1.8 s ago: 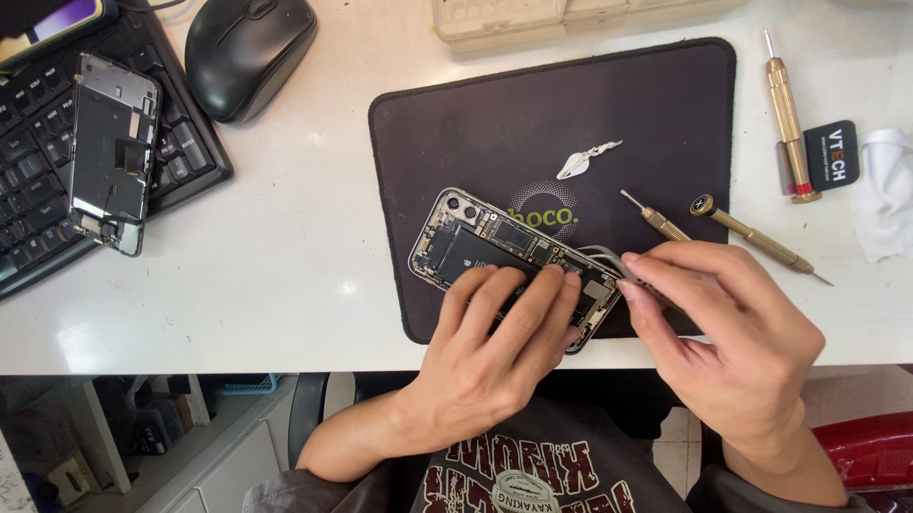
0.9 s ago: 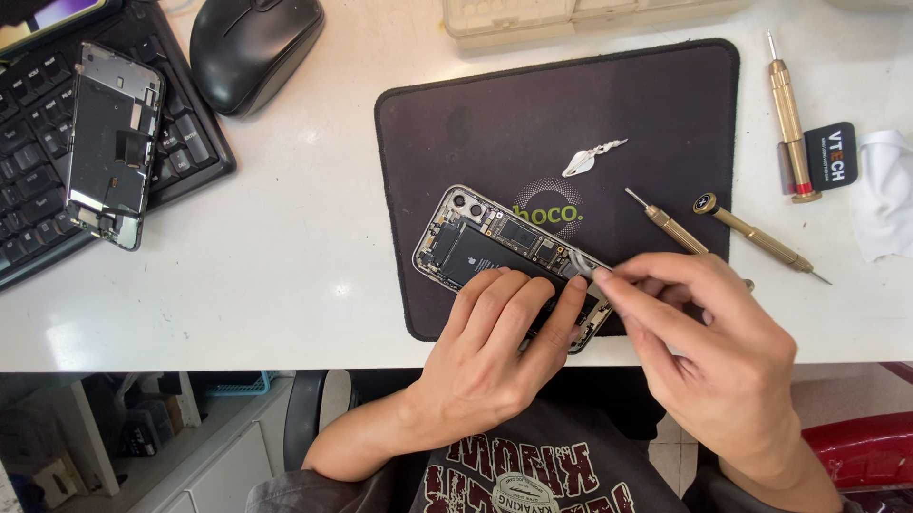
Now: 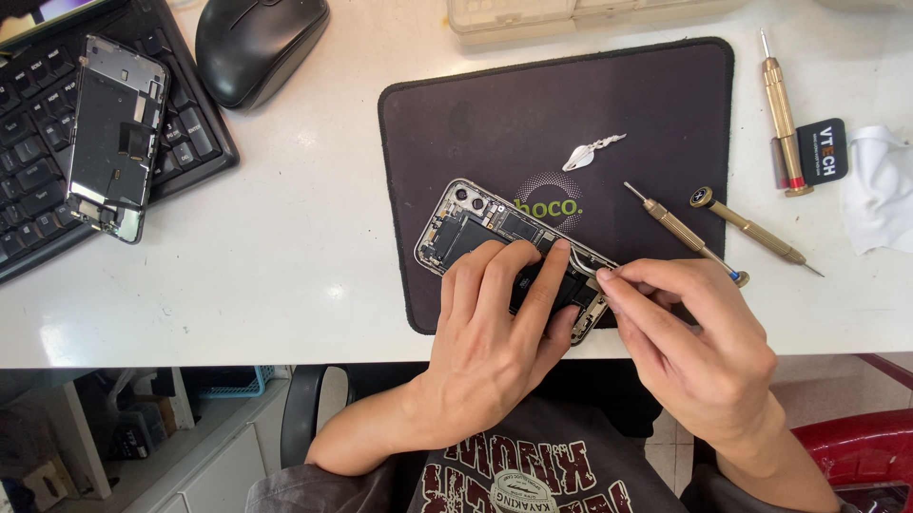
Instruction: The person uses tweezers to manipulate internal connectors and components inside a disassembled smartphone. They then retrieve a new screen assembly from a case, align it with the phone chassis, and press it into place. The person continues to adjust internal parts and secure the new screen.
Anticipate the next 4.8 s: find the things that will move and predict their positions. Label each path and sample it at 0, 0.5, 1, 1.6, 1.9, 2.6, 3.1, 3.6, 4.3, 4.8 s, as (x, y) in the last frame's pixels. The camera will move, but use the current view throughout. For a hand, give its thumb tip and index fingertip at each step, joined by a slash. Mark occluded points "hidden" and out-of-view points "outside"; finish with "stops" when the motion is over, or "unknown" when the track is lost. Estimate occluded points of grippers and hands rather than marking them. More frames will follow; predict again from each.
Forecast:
curved metal tweezers: (628, 286) (651, 286) (637, 299) (630, 299) (627, 296) (638, 300) (636, 302) (655, 301) (644, 281) (638, 288)
left hand: (568, 311)/(560, 244) (576, 320)/(576, 261) (577, 321)/(578, 265) (577, 321)/(581, 265) (578, 322)/(578, 262) (577, 319)/(569, 252) (578, 319)/(568, 252) (569, 333)/(571, 272) stops
right hand: (618, 293)/(610, 270) (634, 279)/(638, 247) (631, 300)/(623, 262) (622, 319)/(613, 269) (617, 318)/(610, 269) (620, 306)/(625, 271) (624, 310)/(620, 276) (648, 316)/(638, 276) (603, 271)/(617, 239) (603, 278)/(601, 246)

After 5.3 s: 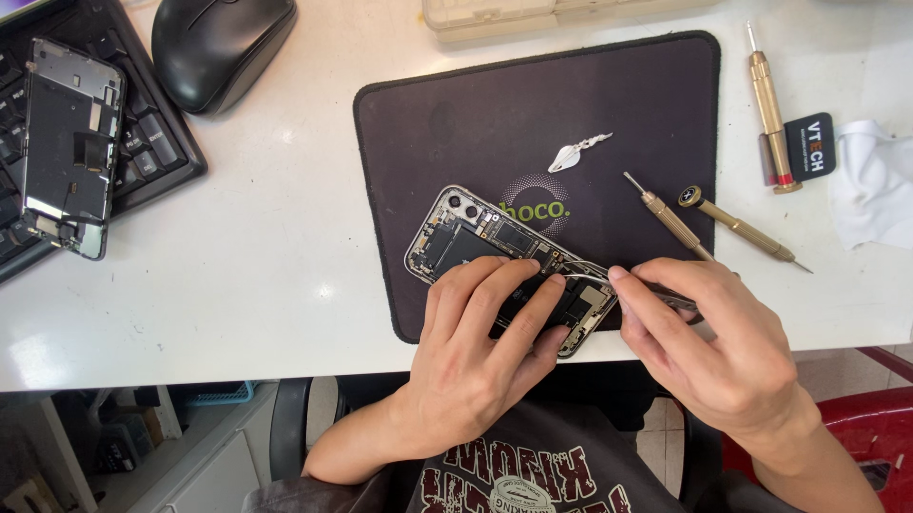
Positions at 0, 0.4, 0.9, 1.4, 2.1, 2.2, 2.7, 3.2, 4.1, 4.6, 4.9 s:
curved metal tweezers: (638, 291) (639, 287) (635, 291) (641, 284) (645, 266) (637, 265) (627, 261) (623, 262) (608, 259) stops
left hand: (558, 335)/(556, 281) (559, 334)/(558, 283) (560, 335)/(560, 285) (573, 325)/(561, 257) (567, 323)/(568, 272) (568, 321)/(569, 271) (567, 318)/(568, 267) (565, 320)/(560, 273) (548, 335)/(527, 265) (550, 334)/(527, 274) (550, 336)/(532, 281)
right hand: (631, 294)/(620, 263) (625, 309)/(616, 265) (626, 300)/(612, 274) (644, 293)/(626, 262) (655, 276)/(623, 240) (658, 286)/(624, 258) (647, 294)/(616, 252) (645, 286)/(608, 255) (624, 272)/(598, 249) (623, 277)/(605, 252) (619, 280)/(604, 254)

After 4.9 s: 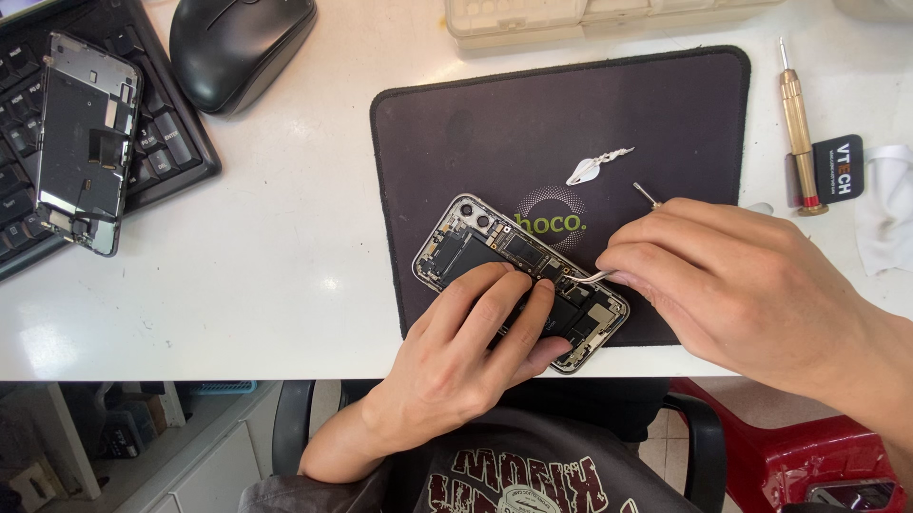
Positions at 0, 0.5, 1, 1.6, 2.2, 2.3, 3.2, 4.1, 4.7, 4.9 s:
opened smartphone chassis: (521, 284) (523, 284) (522, 281) (518, 284) (529, 304) (527, 307) (521, 304) (523, 308) stops
left hand: (561, 344)/(546, 288) (523, 326)/(489, 248) (527, 316)/(493, 260) (531, 319)/(505, 257) (483, 274)/(503, 257) (495, 280)/(503, 268) (498, 275)/(525, 260) (509, 293)/(546, 259) (499, 285)/(535, 265) (505, 283)/(528, 266)
right hand: (634, 289)/(619, 262) (628, 287)/(617, 262) (637, 287)/(620, 261) (630, 286)/(619, 260) (626, 280)/(620, 262) (625, 280)/(622, 261) (620, 281)/(614, 260) stops

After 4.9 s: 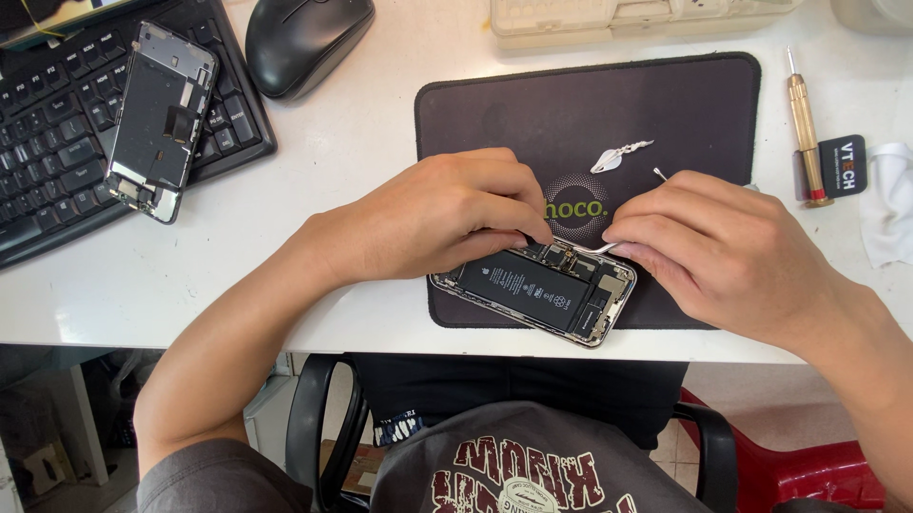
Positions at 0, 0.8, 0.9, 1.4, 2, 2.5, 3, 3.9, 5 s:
curved metal tweezers: (636, 242) (634, 241) (635, 240) (627, 234) (622, 232) (636, 259) (640, 287) (654, 291) (649, 257)
left hand: (521, 253)/(543, 238) (514, 259)/(537, 237) (515, 264)/(543, 241) (507, 262)/(548, 239) (495, 269)/(543, 240) (494, 339)/(546, 231) (506, 336)/(550, 230) (511, 336)/(544, 249) (515, 331)/(548, 235)
right hand: (622, 257)/(620, 240) (624, 255)/(620, 239) (626, 256)/(618, 238) (643, 252)/(614, 234) (635, 249)/(606, 235) (617, 281)/(608, 248) (587, 294)/(572, 260) (602, 301)/(584, 262) (648, 283)/(641, 237)

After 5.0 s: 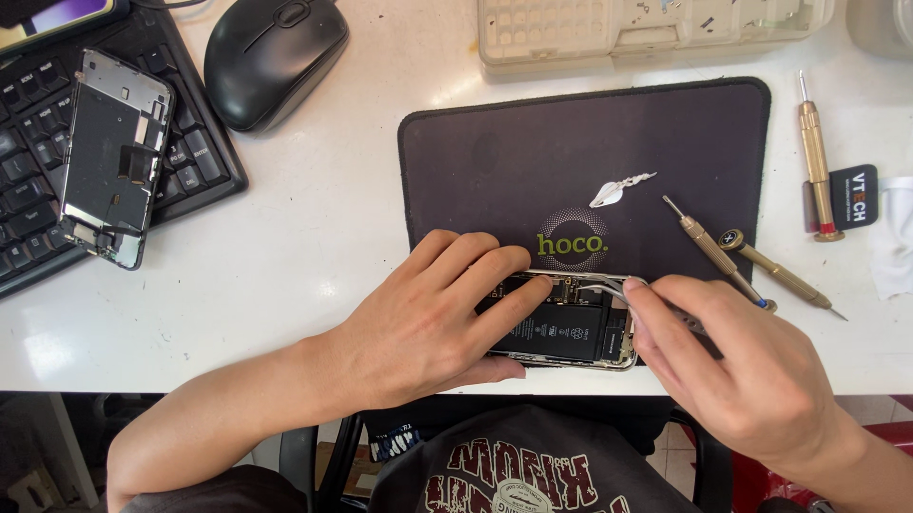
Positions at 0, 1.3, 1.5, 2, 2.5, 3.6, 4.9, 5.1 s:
curved metal tweezers: (649, 302) (636, 299) (634, 304) (636, 302) (631, 297) (720, 299) (605, 318) (606, 319)
left hand: (510, 381)/(543, 283) (515, 383)/(529, 273) (514, 382)/(531, 274) (512, 385)/(528, 277) (519, 377)/(528, 275) (518, 323)/(529, 279) (477, 383)/(510, 273) (476, 388)/(509, 282)
right hand: (647, 327)/(641, 283) (636, 323)/(624, 283) (645, 326)/(624, 287) (640, 316)/(626, 283) (630, 315)/(623, 279) (719, 294)/(702, 267) (558, 311)/(546, 281) (557, 313)/(548, 283)

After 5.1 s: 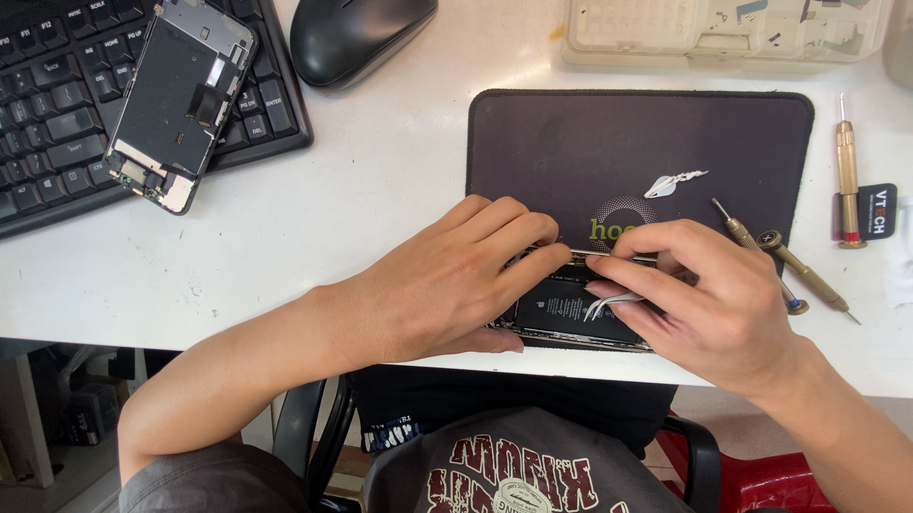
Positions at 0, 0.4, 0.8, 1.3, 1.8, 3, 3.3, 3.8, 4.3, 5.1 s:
curved metal tweezers: (651, 298) (643, 310) (639, 315) (642, 311) (640, 323) (651, 304) (664, 303) (700, 307) (694, 311) (693, 315)
left hand: (511, 358)/(562, 253) (508, 362)/(553, 259) (512, 269)/(526, 248) (514, 262)/(515, 265) (529, 259)/(524, 256) (541, 279)/(566, 250) (554, 324)/(571, 252) (552, 352)/(600, 250) (550, 353)/(605, 251) (563, 350)/(611, 252)
right hand: (597, 291)/(597, 259) (600, 297)/(598, 268) (607, 290)/(598, 276) (618, 293)/(604, 269) (626, 299)/(603, 278) (603, 292)/(602, 259) (622, 294)/(619, 255) (673, 294)/(677, 261) (629, 288)/(635, 253) (632, 296)/(634, 258)

